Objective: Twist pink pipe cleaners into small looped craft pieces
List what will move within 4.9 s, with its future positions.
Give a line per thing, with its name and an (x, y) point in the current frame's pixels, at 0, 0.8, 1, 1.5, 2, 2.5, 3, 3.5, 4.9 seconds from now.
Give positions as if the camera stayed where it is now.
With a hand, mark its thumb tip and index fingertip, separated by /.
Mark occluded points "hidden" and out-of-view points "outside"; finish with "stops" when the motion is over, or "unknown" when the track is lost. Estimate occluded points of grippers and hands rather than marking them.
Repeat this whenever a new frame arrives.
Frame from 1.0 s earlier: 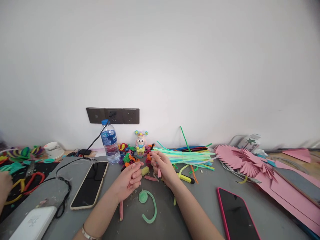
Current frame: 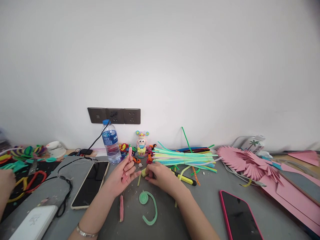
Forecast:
bunch of pink pipe cleaner pieces: (128, 164) (139, 171) (141, 171) (124, 156) (119, 154) (134, 171) (139, 172) (139, 172) (133, 187)
folded pink pipe cleaner piece: (150, 176) (147, 163) (145, 165) hidden hidden hidden hidden hidden hidden
folded pink pipe cleaner piece: (122, 208) (122, 208) (122, 208) (122, 208) (121, 209) (142, 169) (142, 173) (143, 171) hidden
left hand: (131, 156)/(132, 160) (144, 165)/(144, 176) (146, 167)/(148, 179) (128, 154)/(129, 163) (123, 152)/(126, 155) (140, 165)/(139, 173) (144, 165)/(142, 176) (144, 166)/(145, 175) (138, 171)/(143, 165)
right hand: (148, 179)/(148, 177) (147, 163)/(147, 162) (146, 165)/(148, 162) (131, 193)/(130, 195) (123, 211)/(120, 205) (142, 164)/(143, 162) (140, 167)/(142, 168) (144, 163)/(145, 163) (147, 175)/(145, 177)

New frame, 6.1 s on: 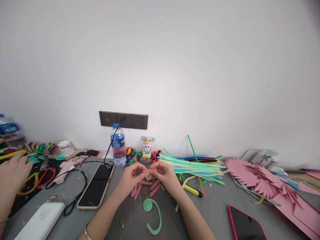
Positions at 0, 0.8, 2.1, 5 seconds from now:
pink hot glue gun: (67, 169) (67, 169) (67, 169) (152, 159)
folded pink pipe cleaner piece: (147, 171) (143, 168) (144, 170) (141, 163)
left hand: (149, 173)/(147, 173) (144, 166)/(144, 166) (145, 170)/(145, 171) (135, 159)/(134, 154)
right hand: (149, 170)/(152, 170) (147, 169)/(148, 176) (147, 173)/(148, 177) (137, 169)/(134, 171)

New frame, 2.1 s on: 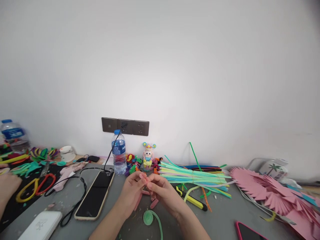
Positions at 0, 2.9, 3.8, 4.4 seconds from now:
pink hot glue gun: (66, 175) (153, 167) (163, 181) (162, 182)
folded pink pipe cleaner piece: (145, 179) (142, 171) (139, 165) (139, 167)
left hand: (146, 179)/(145, 180) (135, 166)/(135, 161) (134, 167)/(136, 167) (135, 168)/(137, 169)
right hand: (147, 183)/(149, 186) (138, 178)/(134, 180) (156, 186)/(153, 196) (155, 187)/(155, 200)

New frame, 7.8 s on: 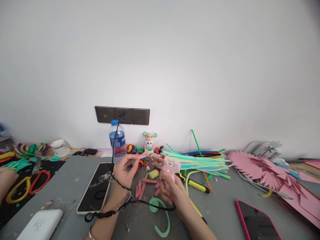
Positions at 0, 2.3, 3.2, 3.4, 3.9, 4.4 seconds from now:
pink hot glue gun: (170, 166) outside stops
folded pink pipe cleaner piece: (142, 155) hidden (147, 162) (151, 166) stops
folded pink pipe cleaner piece: (149, 181) hidden (168, 156) (163, 159) (155, 167) (153, 167)
right hand: (164, 171)/(161, 181) (131, 198)/(129, 204) (170, 160)/(171, 159) (166, 161)/(166, 164) (159, 166)/(159, 169) (159, 168)/(158, 171)

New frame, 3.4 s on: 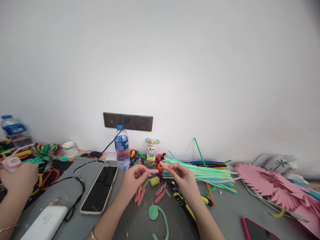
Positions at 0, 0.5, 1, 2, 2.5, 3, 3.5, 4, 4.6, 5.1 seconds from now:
folded pink pipe cleaner piece: (165, 165) (156, 172) (154, 172) (153, 174) (153, 174) (154, 175) (153, 175) (153, 174) stops
right hand: (167, 167)/(168, 170) (160, 172)/(160, 175) (160, 174)/(159, 177) (160, 174)/(156, 177) (159, 175)/(153, 176) (158, 176)/(152, 175) (156, 177)/(152, 174) (154, 179)/(151, 171) stops

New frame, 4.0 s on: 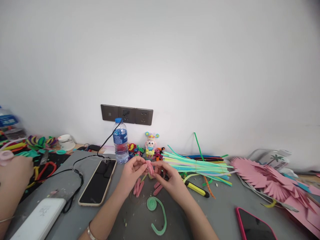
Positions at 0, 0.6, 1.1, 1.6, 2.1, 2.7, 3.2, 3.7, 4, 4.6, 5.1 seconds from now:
right hand: (153, 173)/(150, 165) (153, 175)/(148, 163) (153, 174)/(148, 164) (153, 174)/(148, 163) (152, 175)/(148, 163) (152, 173)/(148, 163) (153, 171)/(149, 163) (153, 171)/(152, 165) (154, 171)/(155, 171) stops

